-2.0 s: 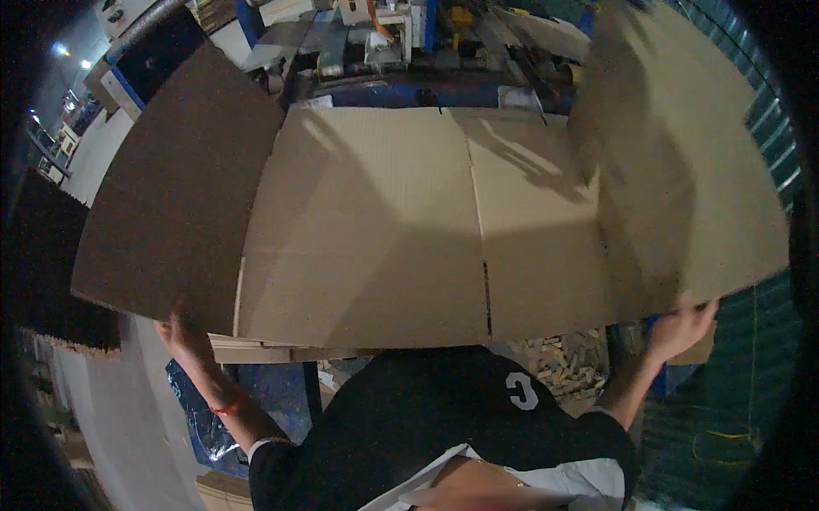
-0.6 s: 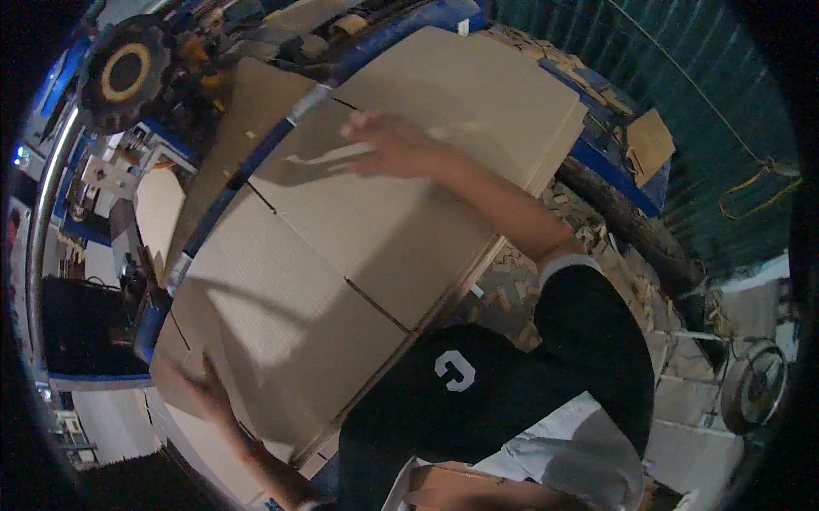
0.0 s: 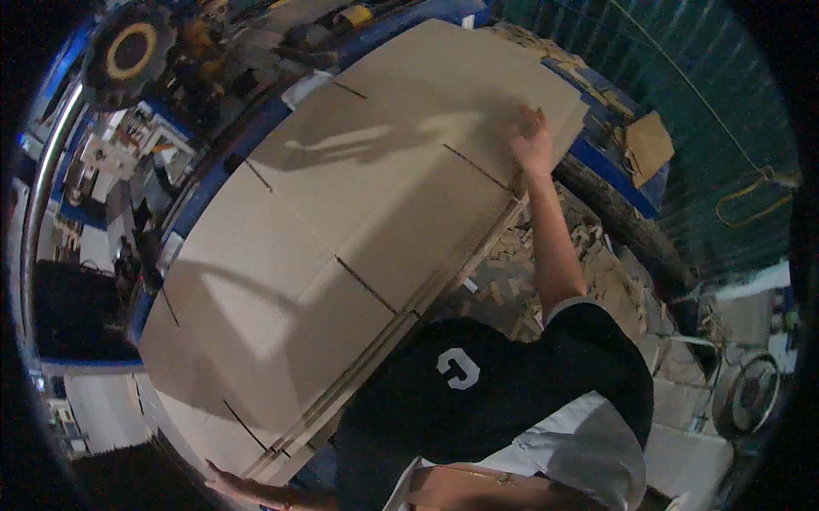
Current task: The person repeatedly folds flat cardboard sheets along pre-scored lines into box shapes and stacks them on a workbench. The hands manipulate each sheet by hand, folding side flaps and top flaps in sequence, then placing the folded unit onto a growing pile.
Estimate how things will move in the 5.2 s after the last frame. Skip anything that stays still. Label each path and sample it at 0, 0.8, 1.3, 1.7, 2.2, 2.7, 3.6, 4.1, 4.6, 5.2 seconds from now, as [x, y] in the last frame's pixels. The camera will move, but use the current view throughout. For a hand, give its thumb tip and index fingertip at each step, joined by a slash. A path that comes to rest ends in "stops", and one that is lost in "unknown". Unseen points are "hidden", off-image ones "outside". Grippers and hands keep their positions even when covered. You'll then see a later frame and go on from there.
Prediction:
brown cardboard sheet: [314, 230] [297, 293] [287, 259] [231, 205] [216, 128] hidden hidden hidden hidden hidden
brown cardboard sheet: hidden hidden hidden [321, 283] [321, 283] [315, 223] [304, 272] [247, 220] [221, 137] hidden
brown cardboard sheet: hidden hidden hidden hidden hidden hidden hidden [333, 300] [333, 300] [316, 221]
left hand: [207, 462]/[210, 476] [235, 471]/[220, 468] [289, 393]/[280, 364] [215, 320]/[200, 295] [193, 371]/[161, 365] [214, 470]/[216, 489] [295, 410]/[285, 381] [230, 346]/[213, 317] [191, 322]/[158, 316] [201, 456]/[199, 480]
right hand: [504, 119]/[522, 104] [541, 170]/[539, 163] [433, 275]/[402, 263] [348, 201]/[323, 171] [397, 151]/[389, 119] [550, 104]/[564, 97] [456, 284]/[428, 273] [377, 225]/[341, 185] [355, 146]/[345, 110] [539, 106]/[548, 105]

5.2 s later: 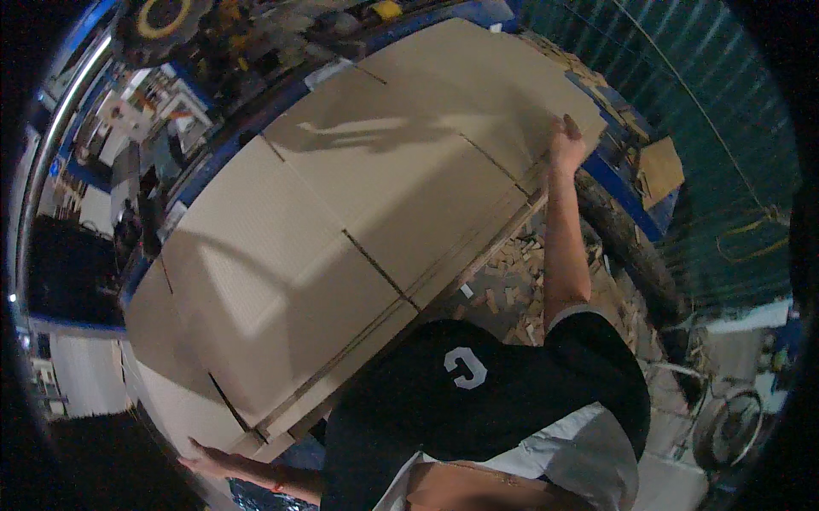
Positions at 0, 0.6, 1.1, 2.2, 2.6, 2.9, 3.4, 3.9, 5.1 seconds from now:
brown cardboard sheet: [326, 204] [296, 260] [302, 245] [228, 77] hidden hidden hidden hidden hidden
brown cardboard sheet: hidden hidden hidden [329, 214] [322, 206] [312, 224] [331, 250] [301, 213] [278, 210]
left hand: [180, 431]/[175, 455] [198, 447]/[188, 443] [284, 383]/[278, 350] [199, 435]/[195, 451] [175, 460]/[166, 473] [177, 455]/[173, 445] [267, 402]/[246, 382] [268, 364]/[261, 329] [283, 344]/[228, 310]
right hand: [556, 120]/[565, 120] [596, 129]/[605, 107] [459, 272]/[436, 265] [534, 144]/[565, 133] [554, 119]/[565, 111] [559, 88]/[564, 83] [471, 276]/[450, 273] [429, 244]/[403, 222] [434, 186]/[412, 140]

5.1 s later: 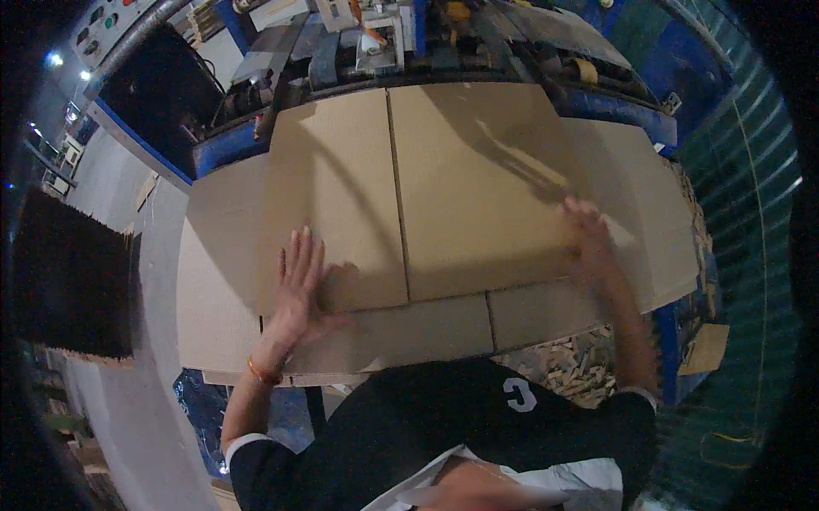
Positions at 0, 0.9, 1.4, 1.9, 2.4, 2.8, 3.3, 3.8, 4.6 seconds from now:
brown cardboard sheet: [422, 185] [421, 56] hidden hidden hidden hidden hidden hidden hidden
brown cardboard sheet: [429, 319] [429, 319] [432, 235] [424, 235] [430, 259] [429, 227] [440, 135] [458, 67] hidden
left hand: [349, 302]/[320, 240] [210, 271]/[167, 278] [193, 315]/[174, 328] [162, 345]/[170, 337] [251, 338]/[238, 321] [298, 325]/[313, 300] [294, 214]/[291, 182] [241, 214]/[215, 189] [170, 319]/[153, 328]
right hand: [554, 255]/[562, 207] [632, 246]/[658, 237] [646, 267]/[659, 277] [696, 237]/[700, 224] [563, 346]/[571, 338] [545, 322]/[543, 297] [513, 220]/[511, 177] [580, 204]/[591, 178] [670, 251]/[677, 254]

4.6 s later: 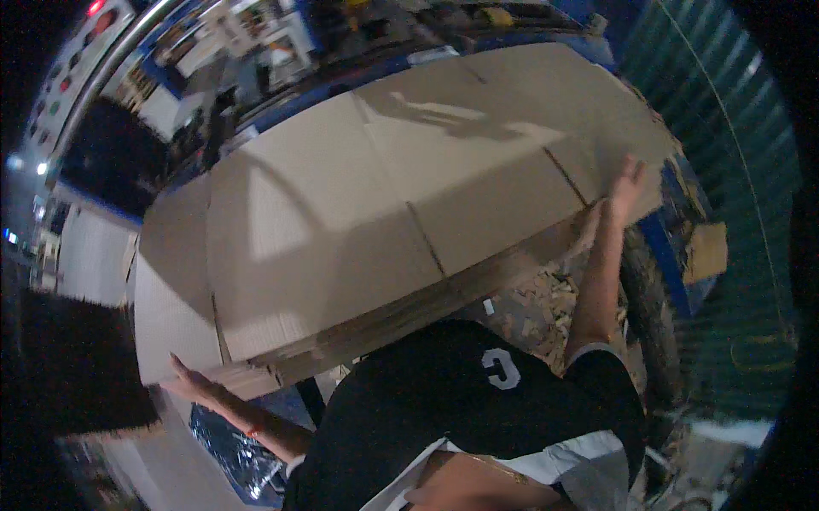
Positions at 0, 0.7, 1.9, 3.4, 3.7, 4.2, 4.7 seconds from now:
brown cardboard sheet: [371, 192] [364, 210] [367, 173] [306, 46] hidden hidden hidden
brown cardboard sheet: hidden hidden [406, 298] [406, 298] [346, 212] [348, 195] [360, 205]
left hand: [170, 356]/[159, 371] [287, 348]/[289, 315] [242, 255]/[223, 238] [194, 328]/[173, 350] [197, 340]/[179, 355] [163, 366]/[160, 358] [286, 340]/[280, 308]
right hand: [627, 157]/[638, 160] [510, 280]/[493, 276] [506, 101]/[511, 103] [602, 180]/[615, 162] [598, 195]/[621, 183] [638, 152]/[640, 146] [535, 265]/[523, 247]

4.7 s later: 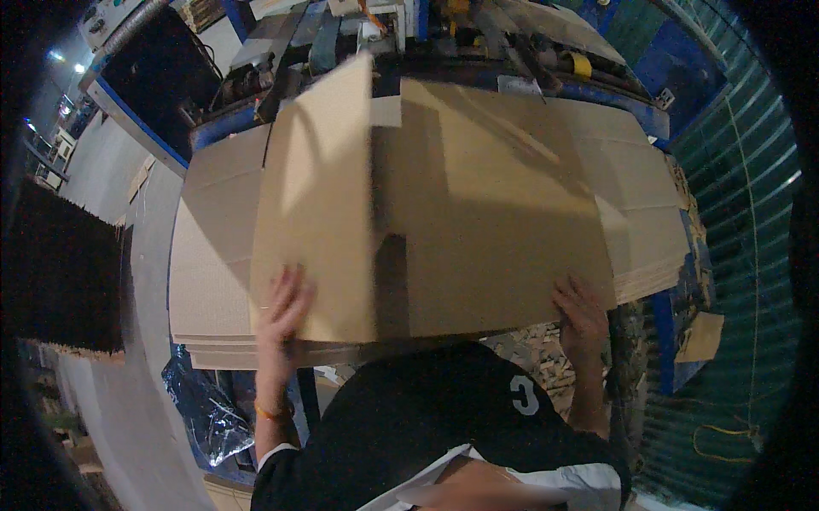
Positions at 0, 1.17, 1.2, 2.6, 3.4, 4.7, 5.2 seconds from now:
brown cardboard sheet: [429, 211] [457, 76] [457, 76] hidden hidden hidden hidden
brown cardboard sheet: hidden [443, 199] [443, 199] [424, 216] [424, 172] hidden hidden
brown cardboard sheet: hidden hidden hidden hidden [422, 291] [481, 192] [442, 227]
left hand: [303, 323]/[308, 289] [264, 202]/[236, 168] [250, 213]/[217, 184] [171, 299]/[166, 287] [315, 270]/[338, 233] [146, 316]/[139, 315] [178, 317]/[175, 307]
right hand: [562, 313]/[558, 294] [536, 198]/[552, 166] [541, 207]/[559, 176] [687, 251]/[697, 237] [528, 268]/[522, 231] [677, 252]/[682, 249] [681, 285]/[692, 274]

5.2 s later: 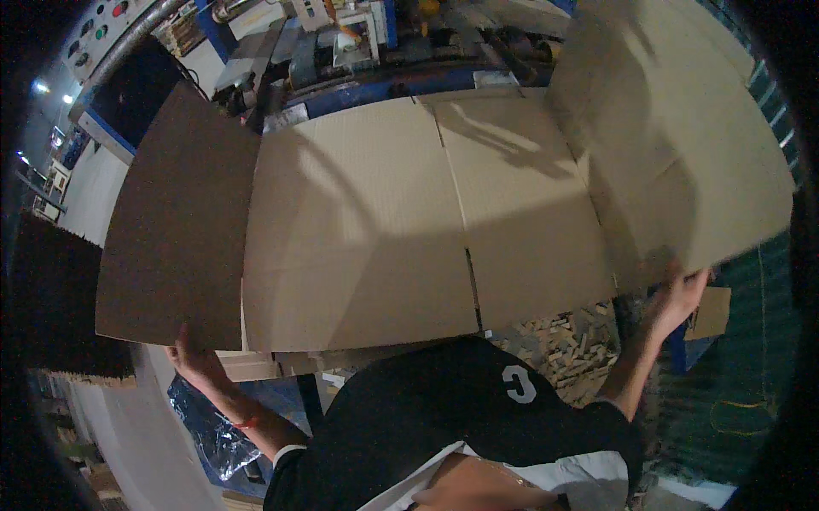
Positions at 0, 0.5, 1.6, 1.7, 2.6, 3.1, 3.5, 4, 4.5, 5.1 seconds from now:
brown cardboard sheet: [422, 224] [415, 201] hidden hidden hidden hidden hidden hidden hidden hidden
brown cardboard sheet: hidden hidden [445, 202] [444, 199] [423, 215] [413, 178] [396, 120] [390, 69] hidden hidden
brown cardboard sheet: hidden hidden hidden hidden hidden [407, 208] [407, 208] [407, 208] [382, 211] [417, 218]
left hand: [182, 333]/[179, 324] [314, 310]/[331, 282] [190, 309]/[168, 316] [190, 307]/[169, 314] [288, 331]/[289, 309] [300, 296]/[319, 261] [291, 203]/[303, 174] [202, 286]/[174, 294] [150, 326]/[133, 326] [212, 328]/[199, 312]
right hand: [677, 260]/[687, 248] [530, 290]/[518, 276] [626, 238]/[645, 231] [627, 237]/[646, 231] [550, 305]/[540, 294] [537, 255]/[523, 241] [513, 178]/[500, 152] [608, 212]/[623, 201] [626, 231]/[640, 230] [630, 275]/[633, 264]

